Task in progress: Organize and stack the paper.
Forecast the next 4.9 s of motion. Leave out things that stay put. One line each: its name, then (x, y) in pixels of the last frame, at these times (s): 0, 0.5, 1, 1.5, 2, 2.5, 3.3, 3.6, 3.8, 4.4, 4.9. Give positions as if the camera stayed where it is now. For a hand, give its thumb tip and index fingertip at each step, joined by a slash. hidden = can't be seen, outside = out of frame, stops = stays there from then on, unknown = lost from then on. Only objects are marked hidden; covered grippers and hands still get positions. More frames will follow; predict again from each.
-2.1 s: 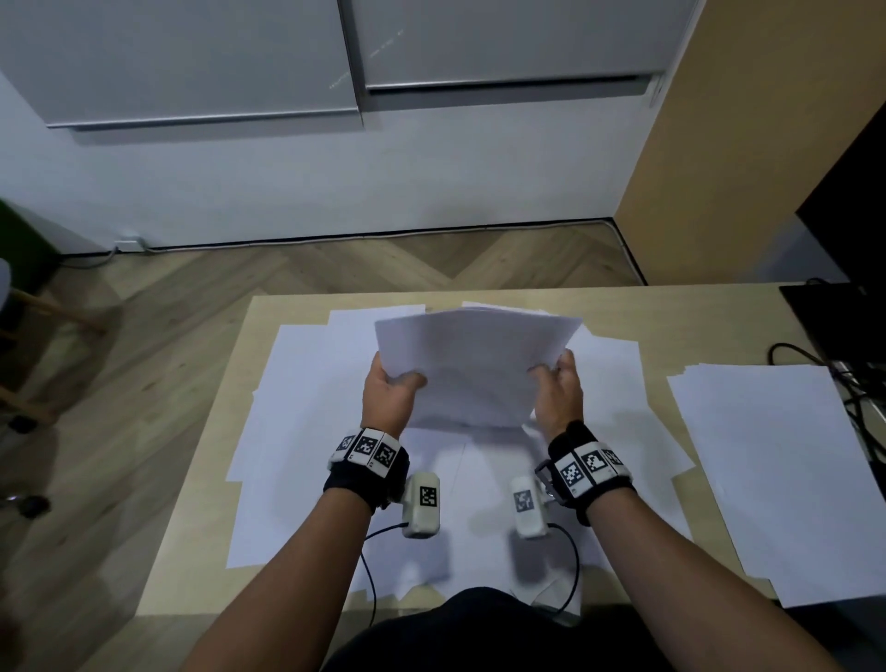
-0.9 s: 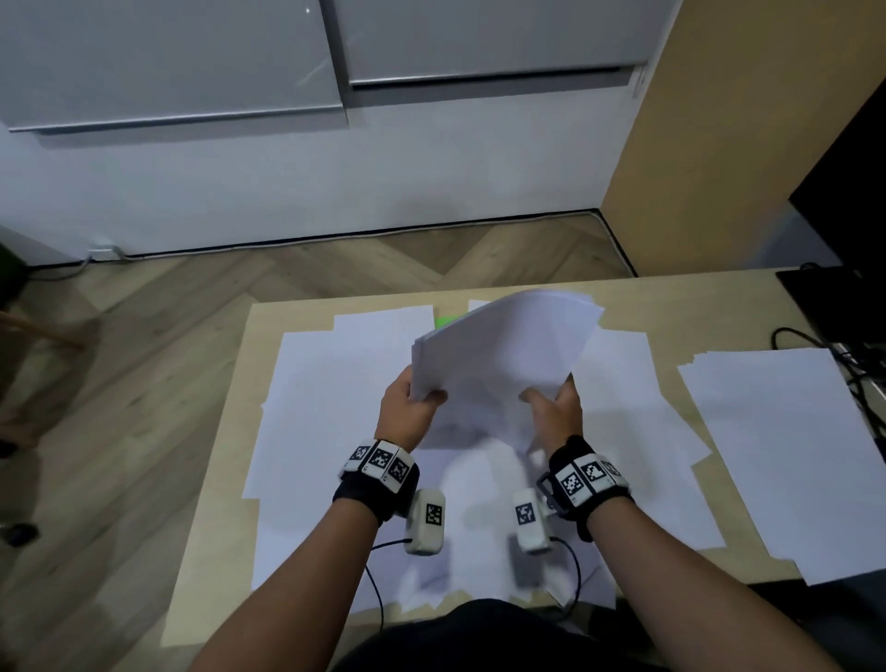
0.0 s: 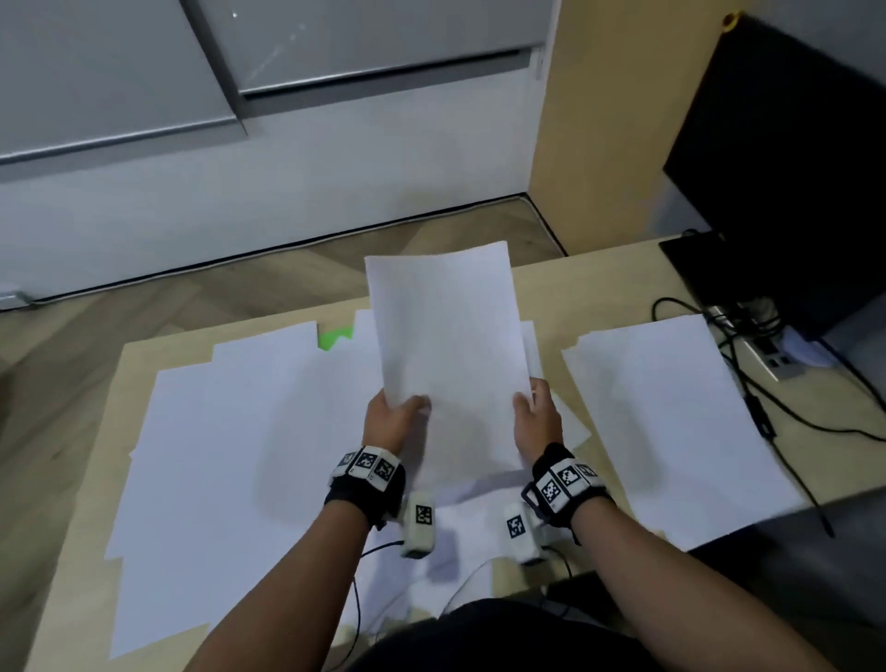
stack of white paper: (453, 367) (622, 415) (654, 427) (660, 416) stops
stack of white paper: hidden hidden hidden hidden hidden hidden (248, 502) (242, 497) (256, 481) (234, 475) (241, 466)
left hand: (426, 403)/(420, 396) (603, 443)/(589, 435) (630, 457)/(612, 436) (436, 440)/(406, 429) (317, 492)/(235, 490) (343, 503)/(310, 463) (210, 487)/(159, 521) (214, 487)/(181, 516) (225, 478)/(201, 494) (160, 467)/(164, 473) (174, 468)/(165, 464)
right hand: (519, 395)/(519, 385) (713, 428)/(709, 415) (726, 426)/(738, 403) (595, 418)/(596, 401) (446, 448)/(472, 417) (356, 462)/(397, 434) (337, 469)/(386, 435) (339, 470)/(377, 440) (346, 470)/(379, 441) (347, 478)/(374, 441) (348, 475)/(359, 440)

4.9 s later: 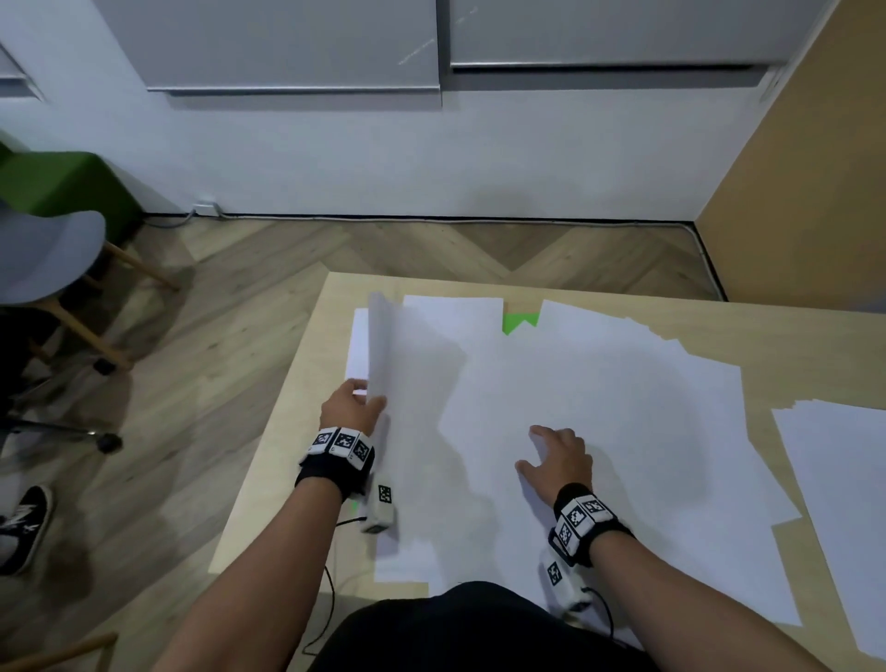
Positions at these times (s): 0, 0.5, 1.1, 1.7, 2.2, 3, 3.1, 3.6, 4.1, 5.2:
stack of white paper: (432, 416) (423, 350) (367, 249) (471, 431) (465, 469) (468, 446) (469, 431) (505, 307) (514, 362) (528, 469)
left hand: (380, 397)/(371, 391) (362, 334)/(355, 326) (276, 280)/(278, 275) (398, 446)/(393, 445) (418, 436)/(387, 439) (427, 454)/(430, 444) (437, 448)/(437, 434) (457, 347)/(453, 325) (472, 373)/(465, 355) (450, 457)/(386, 425)
right hand: (520, 460)/(534, 429) (504, 455)/(509, 437) (497, 433)/(511, 428) (543, 406)/(549, 405) (523, 428)/(529, 428) (522, 445)/(529, 422) (518, 423)/(545, 412) (559, 347)/(575, 317) (555, 373)/(568, 353) (581, 467)/(593, 456)

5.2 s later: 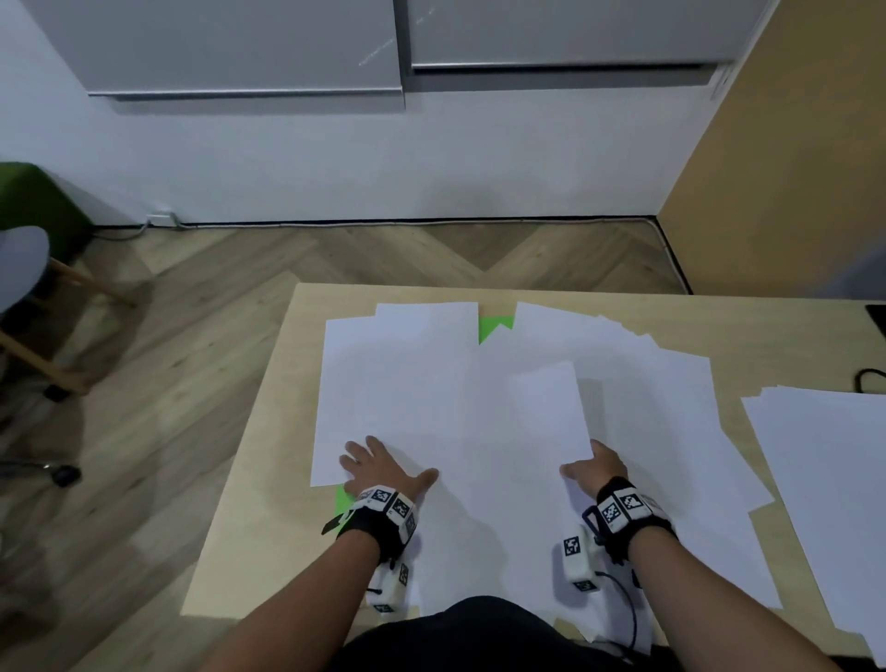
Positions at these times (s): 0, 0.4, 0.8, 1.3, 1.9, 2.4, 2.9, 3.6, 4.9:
stack of white paper: (512, 474) (507, 468) (538, 474) (490, 480) (491, 487) (494, 482) (492, 479) (498, 482) (490, 321)
few white paper sheets: hidden hidden hidden hidden (421, 493) (424, 480) (428, 476) (384, 346) hidden
left hand: (434, 469)/(366, 440) (411, 470)/(365, 441) (387, 467)/(349, 456) (400, 476)/(336, 472) (413, 460)/(354, 465) (400, 449)/(365, 438) (401, 451)/(391, 452) (325, 344)/(317, 322) (434, 359)/(428, 337)
right hand: (564, 469)/(575, 456) (562, 462)/(565, 457) (598, 474)/(596, 472) (546, 475)/(548, 467) (542, 477)/(546, 472) (542, 477)/(545, 474) (542, 471)/(543, 468) (550, 468)/(549, 466) (542, 358)/(552, 338)

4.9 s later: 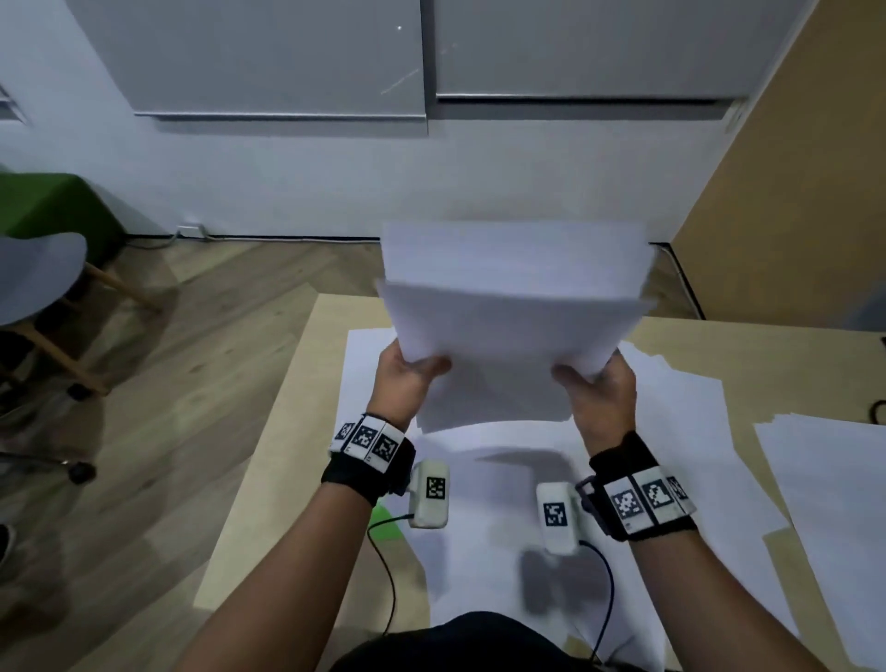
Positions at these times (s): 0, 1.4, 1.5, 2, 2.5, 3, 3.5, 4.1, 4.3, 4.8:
stack of white paper: (505, 333) (495, 377) (495, 376) (492, 377) (506, 372) (627, 424) (783, 492) (875, 532) outside outside
left hand: (450, 367)/(445, 345) (447, 388)/(438, 361) (449, 393)/(440, 363) (451, 386)/(443, 358) (461, 402)/(456, 377) (580, 438)/(583, 418) (741, 494)/(704, 430) (845, 542)/(805, 482) (836, 548)/(819, 524) (650, 481)/(650, 472)
right hand: (554, 370)/(564, 351) (539, 396)/(548, 377) (536, 401)/(544, 384) (541, 395)/(543, 390) (548, 414)/(553, 401) (695, 438)/(702, 412) outside outside outside (821, 507)/(821, 486)

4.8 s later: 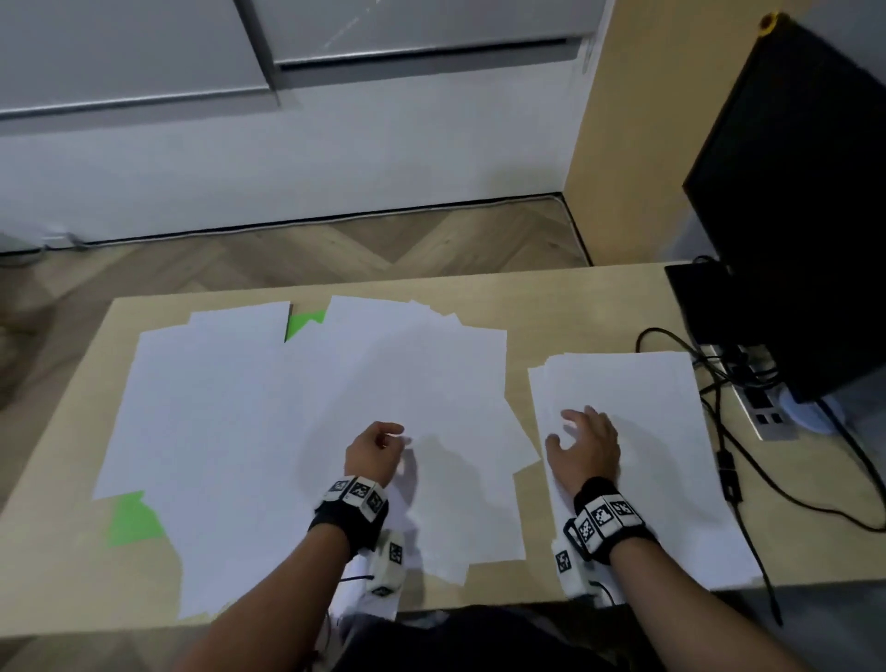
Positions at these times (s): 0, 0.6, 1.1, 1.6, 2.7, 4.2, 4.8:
stack of white paper: hidden hidden (296, 473) (295, 469) (308, 464) (308, 436) (279, 376)
left hand: (403, 440)/(405, 432) (263, 480)/(196, 484) (245, 455)/(207, 462) (285, 434)/(254, 424) (259, 481)/(257, 470) (249, 471)/(241, 429) (218, 424)/(232, 401)
right hand: (556, 439)/(562, 419) (412, 461)/(465, 429) (332, 468)/(387, 436) (274, 518)/(309, 509) (381, 435)/(388, 450) (359, 447)/(371, 395) (340, 409)/(336, 395)

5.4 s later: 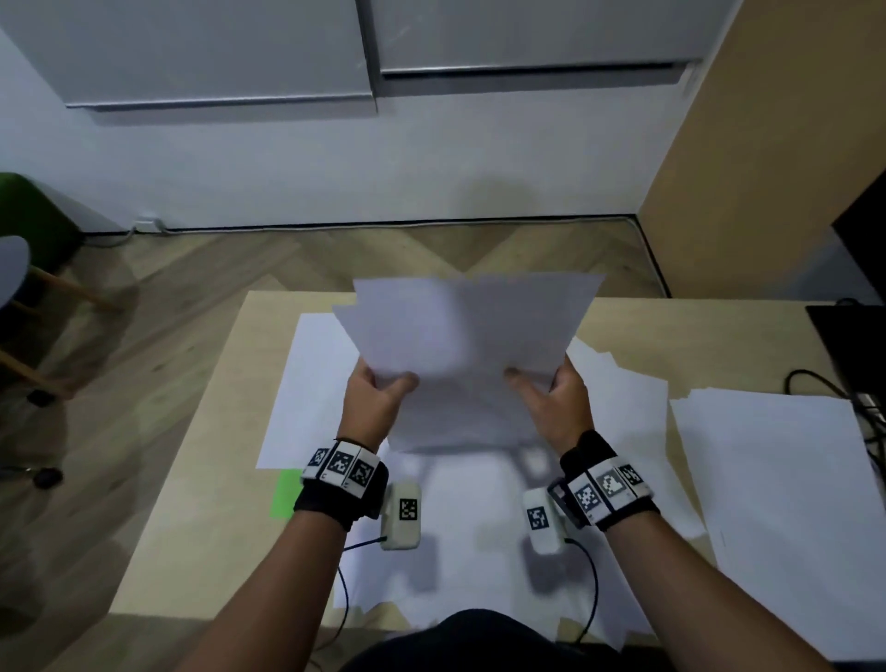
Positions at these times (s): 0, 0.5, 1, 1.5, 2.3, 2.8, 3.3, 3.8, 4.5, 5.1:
stack of white paper: (468, 360) (470, 370) (474, 377) (469, 390) (473, 388) (475, 447) (499, 485) (476, 463) (457, 477) (463, 504)
white paper sheet: hidden hidden hidden hidden hidden hidden (378, 464) (346, 475) (316, 452) (403, 396)
left hand: (416, 376)/(400, 350) (424, 402)/(418, 372) (427, 414)/(422, 393) (423, 421)/(409, 397) (435, 409)/(426, 393) (434, 437)/(430, 436) (402, 465)/(337, 428) (362, 477)/(300, 440) (268, 398)/(259, 385) (414, 471)/(422, 470)
right hand: (509, 371)/(527, 347) (504, 386)/(511, 370) (512, 399)/(514, 386) (496, 414)/(508, 395) (503, 403)/(509, 383) (509, 454)/(513, 445) (536, 493)/(541, 484) (501, 470)/(511, 463) (492, 479)/(496, 466) (510, 471)/(509, 476)

